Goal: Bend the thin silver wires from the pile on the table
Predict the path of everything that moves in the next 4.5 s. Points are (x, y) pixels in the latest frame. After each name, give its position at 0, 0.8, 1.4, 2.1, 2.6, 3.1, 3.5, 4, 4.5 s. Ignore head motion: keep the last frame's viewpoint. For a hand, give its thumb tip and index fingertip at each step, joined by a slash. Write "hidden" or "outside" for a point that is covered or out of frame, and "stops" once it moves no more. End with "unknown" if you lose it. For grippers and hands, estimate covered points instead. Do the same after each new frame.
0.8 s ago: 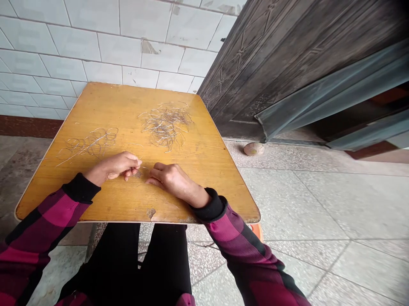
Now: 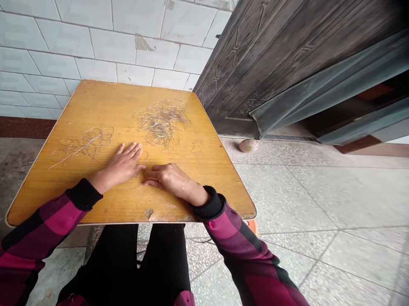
thin silver wire: (144, 166) (155, 176) (156, 175) (156, 176) (164, 149) hidden hidden hidden hidden
thin silver wire: hidden hidden hidden hidden hidden (88, 135) (134, 141) (145, 148) (152, 154)
left hand: (144, 165)/(144, 150) (142, 159)/(143, 145) (94, 126)/(96, 125) (81, 124)/(83, 124) (79, 134)/(79, 137) (84, 129)/(87, 131) (126, 139)/(126, 143) (140, 151)/(140, 149) (138, 158)/(140, 160)
right hand: (145, 183)/(150, 182) (158, 168)/(159, 170) (157, 171)/(162, 174) (162, 172)/(160, 175) (167, 154)/(166, 156) (164, 146)/(162, 141) (147, 150)/(144, 144) (152, 152)/(151, 154) (164, 143)/(162, 146)

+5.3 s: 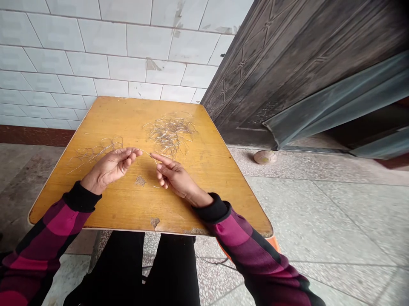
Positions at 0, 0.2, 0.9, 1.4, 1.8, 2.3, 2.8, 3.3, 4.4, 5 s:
thin silver wire: (146, 153) (143, 158) (139, 176) (140, 184) (139, 183) (146, 174) (149, 176) (144, 171) (147, 173) (146, 175)
left hand: (131, 153)/(135, 148) (129, 153)/(134, 146) (136, 163)/(138, 162) (143, 171)/(146, 173) (143, 167)/(145, 170) (136, 156)/(140, 163) (150, 176)/(145, 182) (141, 165)/(138, 174) (144, 176)/(141, 183) (143, 176)/(139, 183)
right hand: (156, 166)/(150, 154) (149, 174)/(143, 159) (150, 191)/(135, 191) (149, 195)/(136, 197) (144, 193)/(136, 192) (145, 190)/(138, 189) (151, 182)/(146, 184) (150, 187)/(146, 183) (144, 199)/(151, 193) (146, 197)/(145, 201)

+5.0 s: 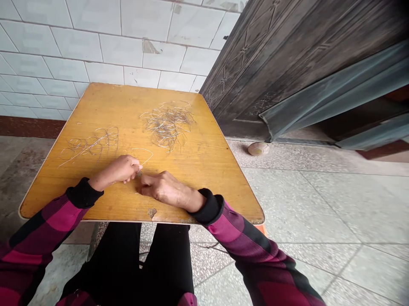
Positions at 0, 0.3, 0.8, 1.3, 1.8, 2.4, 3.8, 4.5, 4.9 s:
thin silver wire: (142, 166) (143, 165) (145, 177) (142, 175) (140, 175) (139, 172) hidden hidden hidden
thin silver wire: hidden hidden hidden hidden hidden (100, 140) (149, 164) (152, 173) (151, 165)
left hand: (140, 168)/(135, 175) (141, 168)/(135, 176) (130, 150)/(121, 161) (103, 132)/(103, 136) (93, 136)/(92, 139) (97, 131)/(98, 134) (146, 151)/(145, 155) (145, 178)/(147, 178) (149, 171)/(146, 173)
right hand: (142, 188)/(141, 192) (142, 191)/(141, 191) (162, 159)/(162, 161) (146, 195)/(143, 191) (146, 187)/(148, 189) (141, 186)/(142, 191) (154, 163)/(146, 154) (155, 171)/(156, 175) (158, 162)/(158, 162)

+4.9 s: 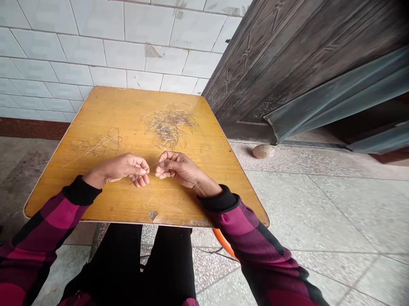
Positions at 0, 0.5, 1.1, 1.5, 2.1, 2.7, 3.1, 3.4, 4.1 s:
thin silver wire: (153, 167) (152, 155) (147, 150) (142, 153) (139, 166) (140, 174) (141, 178) (140, 176) (141, 165)
left hand: (150, 173)/(147, 175) (144, 165)/(143, 164) (133, 154)/(133, 152) (127, 148)/(129, 144) (135, 153)/(136, 154) (140, 156)/(141, 157) (142, 158)/(144, 159) (142, 157)/(144, 158) (140, 150)/(140, 154)
right hand: (159, 164)/(160, 164) (164, 157)/(158, 155) (166, 158)/(155, 151) (151, 173)/(144, 156) (148, 184)/(134, 175) (148, 184)/(138, 183) (149, 184)/(140, 185) (146, 184)/(139, 182) (146, 178)/(143, 177)

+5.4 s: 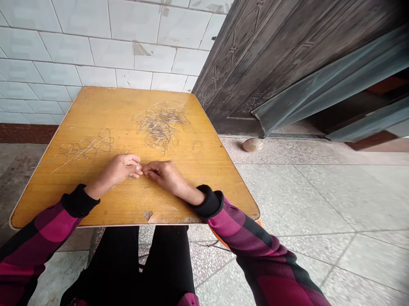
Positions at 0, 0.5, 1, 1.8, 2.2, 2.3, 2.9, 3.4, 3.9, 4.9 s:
thin silver wire: (142, 166) (140, 155) (136, 153) (140, 161) (138, 169) (138, 170) (142, 176) (144, 177) (143, 177) (153, 145)
left hand: (144, 168)/(140, 163) (137, 163)/(142, 159) (135, 160)/(139, 154) (134, 164)/(140, 165) (137, 169)/(130, 171) (136, 168)/(132, 169) (138, 165)/(139, 151) (142, 170)/(141, 153) (95, 134)/(93, 127) (100, 135)/(102, 136)
right hand: (146, 172)/(143, 175) (142, 177)/(140, 174) (144, 174)/(140, 166) (143, 186)/(141, 188) (143, 187)/(138, 189) (144, 187)/(139, 188) (155, 161)/(157, 165) (145, 178)/(148, 177) (148, 163)/(146, 165) (159, 148)/(154, 146)

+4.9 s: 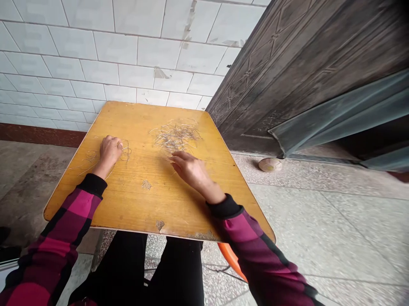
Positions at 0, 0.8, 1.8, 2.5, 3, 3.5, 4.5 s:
thin silver wire: hidden (136, 147) (186, 195) (188, 195) (174, 190) (170, 194) (160, 191)
left hand: (121, 144)/(122, 146) (130, 135)/(129, 137) (166, 181)/(167, 184) (163, 188)/(163, 191) (152, 172)/(153, 171) (152, 171)/(154, 171) (146, 167)/(149, 167)
right hand: (174, 162)/(170, 159) (169, 172)/(165, 172) (177, 178)/(169, 178) (174, 184)/(169, 183) (166, 182)/(160, 171) (163, 187)/(158, 172) (160, 194)/(151, 186)

